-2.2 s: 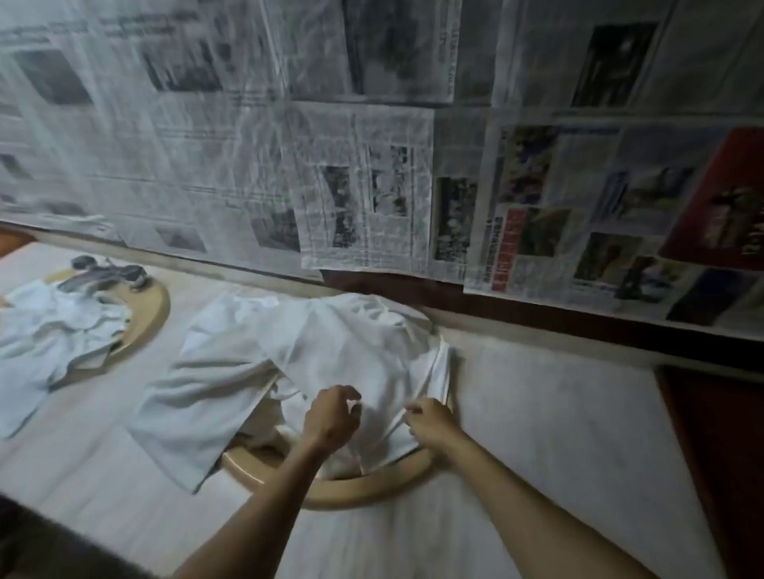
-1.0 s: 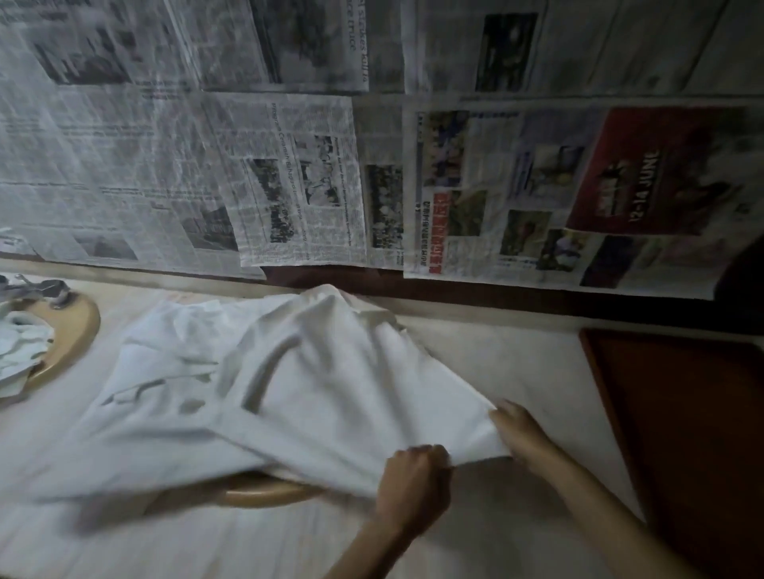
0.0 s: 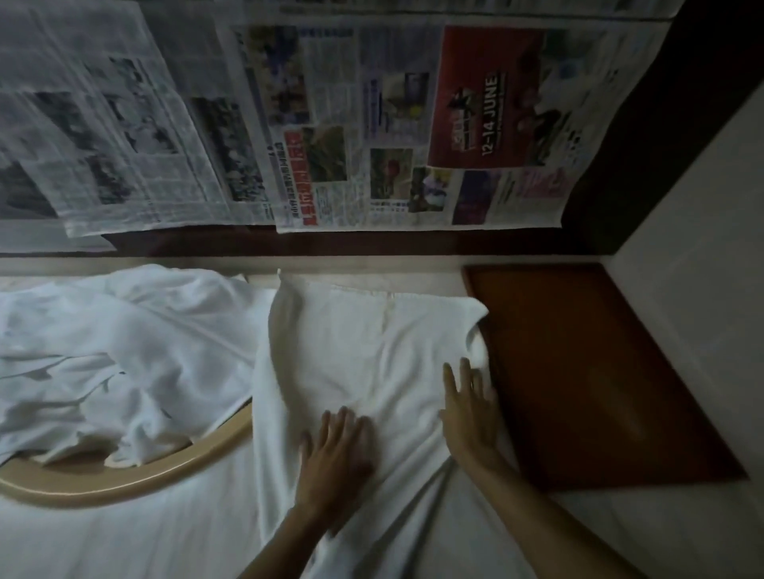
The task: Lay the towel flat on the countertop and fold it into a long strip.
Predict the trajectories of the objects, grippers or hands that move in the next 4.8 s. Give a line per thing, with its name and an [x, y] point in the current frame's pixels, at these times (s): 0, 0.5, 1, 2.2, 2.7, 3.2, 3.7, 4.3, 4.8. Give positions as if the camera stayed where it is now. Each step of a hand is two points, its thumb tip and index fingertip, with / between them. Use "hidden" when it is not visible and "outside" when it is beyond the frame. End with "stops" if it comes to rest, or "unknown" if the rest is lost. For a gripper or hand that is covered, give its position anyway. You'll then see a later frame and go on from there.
white towel: [376, 424] [385, 422] [398, 432] [407, 443] [401, 440] [407, 447] [401, 443] [399, 403] [398, 398]
left hand: [369, 461]/[363, 412] [395, 444]/[383, 402] [410, 430]/[395, 394] [279, 507]/[281, 487] [399, 498]/[394, 454] [401, 498]/[393, 457] [359, 473]/[335, 438] [368, 377]/[353, 355] [419, 369]/[405, 345]
right hand: [440, 424]/[452, 376] [433, 444]/[461, 459] [487, 438]/[495, 460] [423, 472]/[436, 440] [429, 508]/[442, 461] [520, 576]/outside [443, 479]/[455, 443] [449, 392]/[461, 381] [479, 324]/[486, 313]

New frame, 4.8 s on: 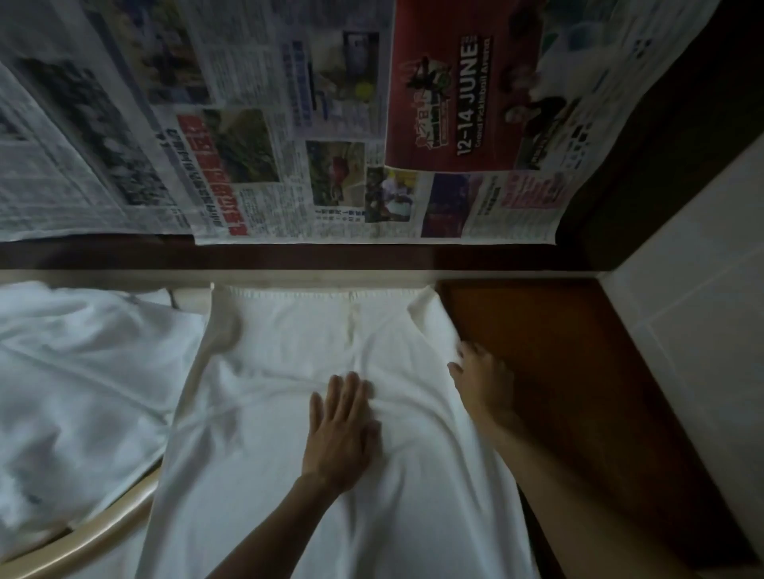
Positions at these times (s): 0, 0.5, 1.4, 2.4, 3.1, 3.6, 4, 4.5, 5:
white towel: [346, 460] [370, 454] [332, 474] [323, 453] [305, 440] [332, 439] [332, 427] [318, 420] [314, 424]
left hand: [374, 421]/[361, 384] [402, 406]/[388, 366] [342, 417]/[332, 449] [306, 374]/[313, 387] [250, 373]/[251, 386] [286, 385]/[281, 404] [276, 325]/[280, 342] [250, 339]/[254, 355] [256, 319]/[257, 331]
right hand: [452, 361]/[460, 345] [501, 330]/[509, 341] [341, 344]/[337, 352] [366, 305]/[362, 281] [333, 307]/[332, 278] [367, 324]/[367, 305] [355, 296]/[359, 301] [353, 297]/[357, 297] [353, 297]/[360, 292]

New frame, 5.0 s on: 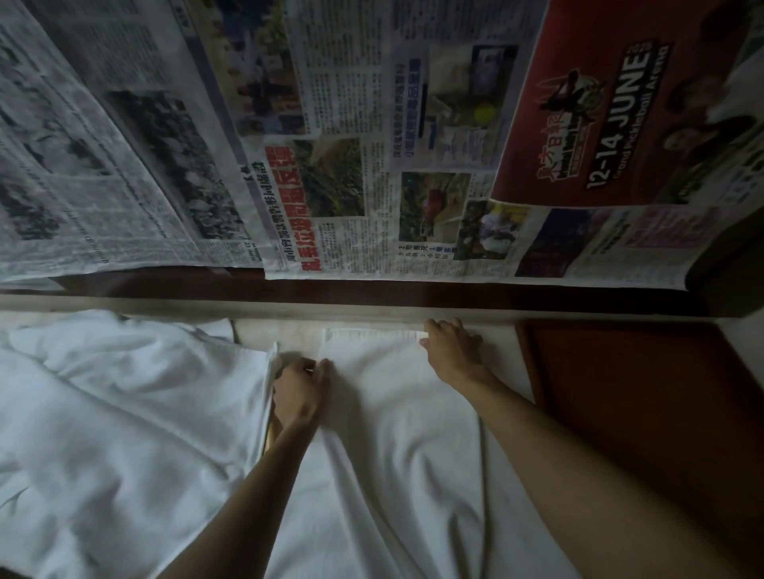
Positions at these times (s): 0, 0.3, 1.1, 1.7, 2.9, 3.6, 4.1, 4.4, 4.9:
white towel: [382, 484] [385, 479] [396, 530] outside outside outside outside outside outside
left hand: [322, 359]/[321, 371] [320, 360]/[319, 370] [391, 422]/[383, 382] [443, 499]/[444, 469] outside outside outside outside outside
right hand: [424, 336]/[430, 329] [424, 345]/[430, 322] [447, 444]/[443, 420] outside [393, 561]/[385, 510] outside/[266, 575] outside/[439, 522] outside outside

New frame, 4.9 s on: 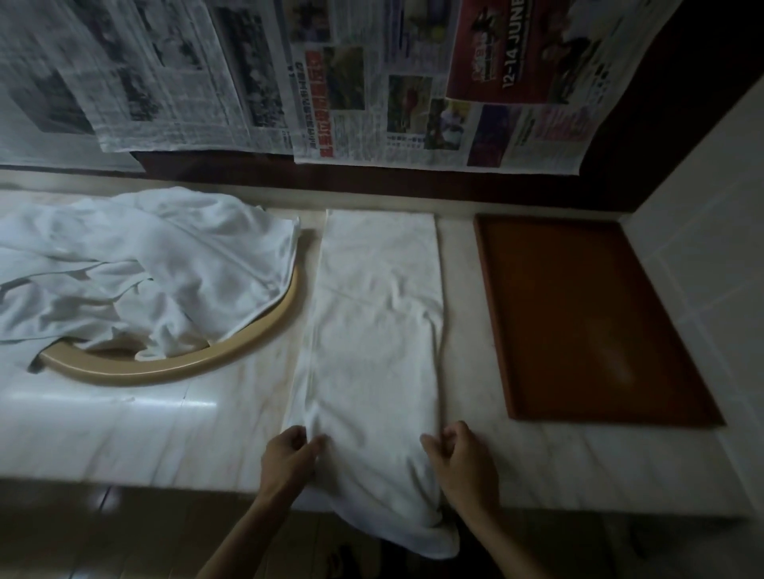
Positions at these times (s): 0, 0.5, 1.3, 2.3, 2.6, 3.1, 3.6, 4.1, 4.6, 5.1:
white towel: [372, 376] [366, 371] [369, 371] [367, 378] [370, 370] [367, 373] [368, 369] [369, 356] [374, 336] [376, 314]
left hand: [323, 437]/[314, 454] [316, 431]/[309, 449] [372, 415]/[391, 377] [322, 435]/[295, 422] [316, 468]/[290, 463] [277, 473]/[280, 489] [308, 401]/[299, 420] [312, 360]/[304, 366] [366, 337]/[354, 319] [390, 300]/[391, 276]
right hand: [424, 432]/[438, 443] [375, 552]/[399, 500] [406, 518]/[408, 516] [345, 396]/[334, 383] [319, 399]/[297, 401] [303, 389]/[292, 394] [367, 438]/[399, 402] [400, 367]/[412, 356] [414, 328]/[425, 313] [417, 300]/[427, 286]

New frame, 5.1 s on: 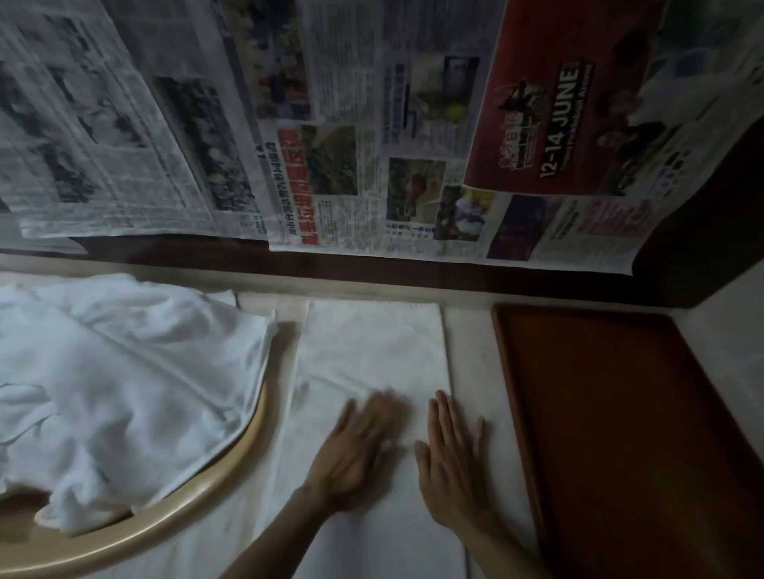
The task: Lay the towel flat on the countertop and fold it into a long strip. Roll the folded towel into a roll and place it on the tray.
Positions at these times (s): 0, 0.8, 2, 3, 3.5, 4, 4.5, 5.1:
white towel: [368, 454] [369, 438] [357, 549] [366, 517] [370, 484] [361, 512] [361, 533] [363, 536]
left hand: [387, 436]/[389, 397] [422, 367]/[431, 338] outside/[236, 564] [325, 528]/[329, 480] [360, 517]/[357, 471] outside/[242, 547] outside outside
right hand: [423, 437]/[435, 406] [421, 439]/[437, 407] outside [390, 538]/[411, 491] [381, 519]/[393, 472] outside/[469, 570] outside outside

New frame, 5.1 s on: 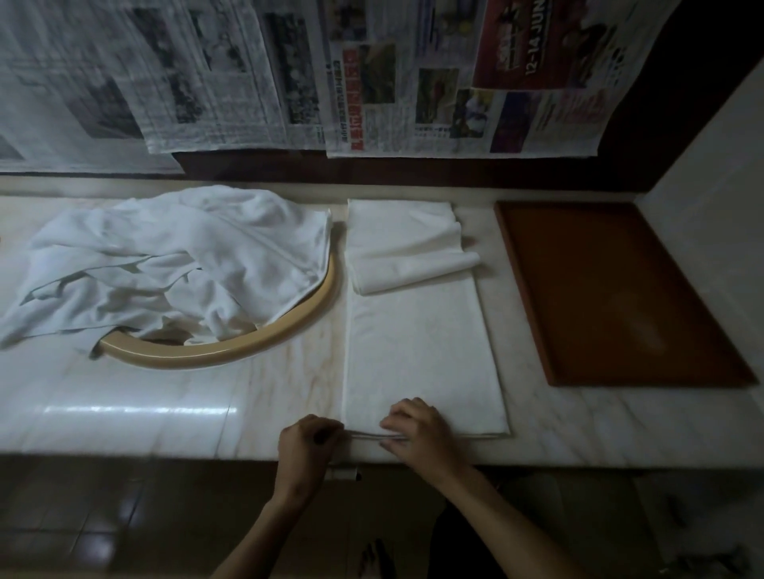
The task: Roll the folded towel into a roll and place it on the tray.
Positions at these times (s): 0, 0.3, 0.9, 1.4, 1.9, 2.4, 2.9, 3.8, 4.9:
left hand: [340, 436]/[344, 429] [341, 433]/[343, 428] [428, 402]/[432, 384] [413, 388]/[404, 357] [475, 334]/[467, 315] [408, 318]/[388, 306] [375, 292]/[353, 291] [356, 388]/[341, 357] [340, 450]/[356, 431]
right hand: [382, 443]/[384, 429] [379, 412]/[380, 418] [477, 389]/[482, 367] [479, 388]/[488, 364] [477, 376]/[481, 345] [480, 366]/[484, 339] [481, 364]/[484, 339] [491, 401]/[505, 369] [496, 440]/[486, 433]

